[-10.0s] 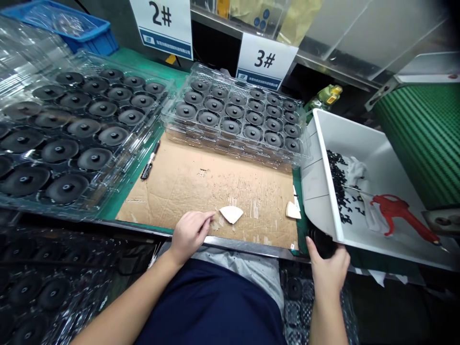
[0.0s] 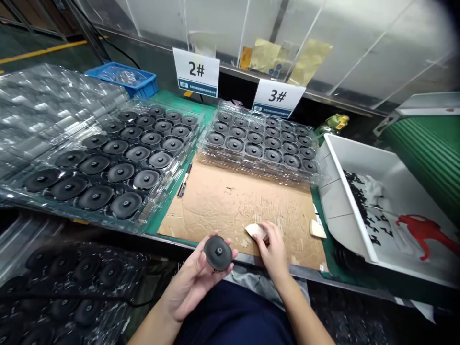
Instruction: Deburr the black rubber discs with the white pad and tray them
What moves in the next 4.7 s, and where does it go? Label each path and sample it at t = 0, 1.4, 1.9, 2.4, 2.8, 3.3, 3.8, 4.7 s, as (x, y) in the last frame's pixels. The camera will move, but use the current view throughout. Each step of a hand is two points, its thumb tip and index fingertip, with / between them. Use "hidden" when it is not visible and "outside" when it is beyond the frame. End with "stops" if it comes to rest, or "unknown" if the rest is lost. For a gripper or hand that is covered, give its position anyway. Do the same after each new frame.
black rubber disc: (218, 252) (258, 260) (266, 270) (276, 280) (257, 269) (256, 272) (255, 275) hidden
white wedge-shaped pad: (254, 231) (272, 245) (309, 281) (290, 229) (281, 237) (244, 264) (275, 233) (276, 247)
left hand: (205, 251)/(216, 232) (265, 263)/(258, 232) unknown
right hand: (259, 233)/(257, 226) (280, 262)/(267, 239) (339, 294)/(309, 280) (292, 240)/(282, 228) (282, 248)/(276, 232) (269, 283)/(248, 259) (284, 240)/(273, 227) (303, 281)/(283, 256)

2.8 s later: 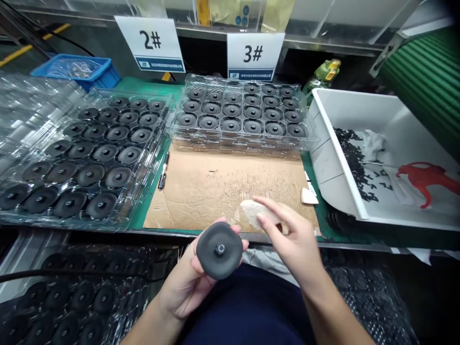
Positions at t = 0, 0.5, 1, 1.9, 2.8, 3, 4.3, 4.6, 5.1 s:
black rubber disc: (219, 250) (216, 253) (213, 257) hidden (224, 239) (213, 231) (212, 269) (217, 265) (222, 266)
white wedge-shaped pad: (253, 212) (186, 251) (243, 210) (228, 225) (227, 220) (247, 222) (229, 214) (248, 227) (237, 225)
right hand: (255, 223)/(247, 208) (214, 266)/(190, 245) (253, 215)/(240, 203) (260, 257)/(236, 234) (252, 235)/(237, 219) (252, 222)/(243, 212) (246, 220)/(224, 213) (257, 225)/(248, 219) (239, 243)/(216, 243)

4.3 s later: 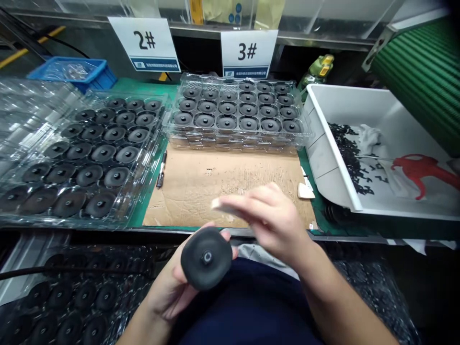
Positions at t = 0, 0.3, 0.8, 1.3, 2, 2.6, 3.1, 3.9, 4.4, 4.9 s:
black rubber disc: (206, 259) (211, 255) (217, 257) (212, 241) (207, 219) (201, 245) (207, 245) (205, 229) (226, 244) (229, 269)
white wedge-shaped pad: (223, 206) (245, 221) (233, 218) (212, 213) (185, 227) (210, 224) (220, 196) (205, 241) (237, 222) (212, 240)
left hand: (192, 260)/(215, 224) (193, 262)/(217, 223) (201, 259)/(226, 241) (197, 249)/(219, 217) (195, 239)/(202, 209) (190, 250)/(206, 217) (188, 254)/(212, 220) (199, 242)/(209, 210) (209, 257)/(221, 217) (222, 262)/(244, 227)
right hand: (239, 211)/(217, 205) (254, 220)/(244, 214) (233, 233)/(211, 234) (232, 216)/(209, 216) (217, 243)/(199, 223) (230, 242)/(206, 235) (233, 208)/(214, 203) (212, 254)/(191, 246) (255, 237)/(233, 224) (243, 241)/(211, 240)

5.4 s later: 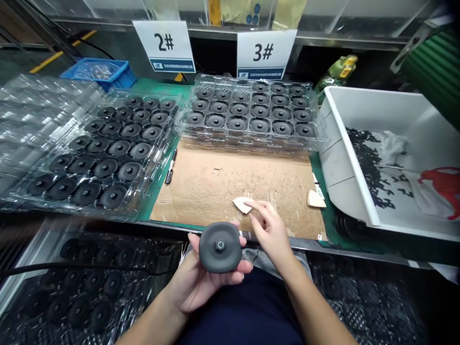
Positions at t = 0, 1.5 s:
black rubber disc: (220, 247) (194, 260)
white wedge-shaped pad: (243, 204) (223, 203)
left hand: (197, 232)/(233, 224) (193, 293)/(203, 213)
right hand: (253, 215)/(244, 203) (200, 271)/(199, 264)

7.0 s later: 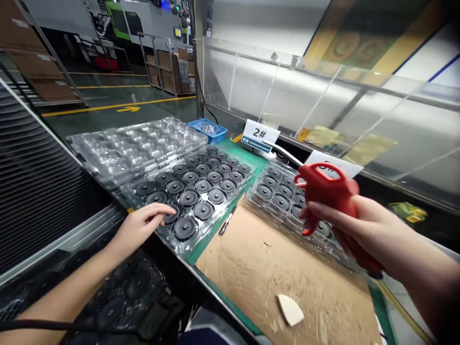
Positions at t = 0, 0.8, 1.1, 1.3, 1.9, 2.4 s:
red air blow gun: hidden (287, 185) (287, 185) (284, 187) (276, 198) (262, 215)
left hand: (166, 214)/(174, 213) (243, 171)/(246, 164) (243, 174)/(246, 167) (243, 174)/(246, 167) (236, 175)/(241, 169) (221, 188)/(227, 181)

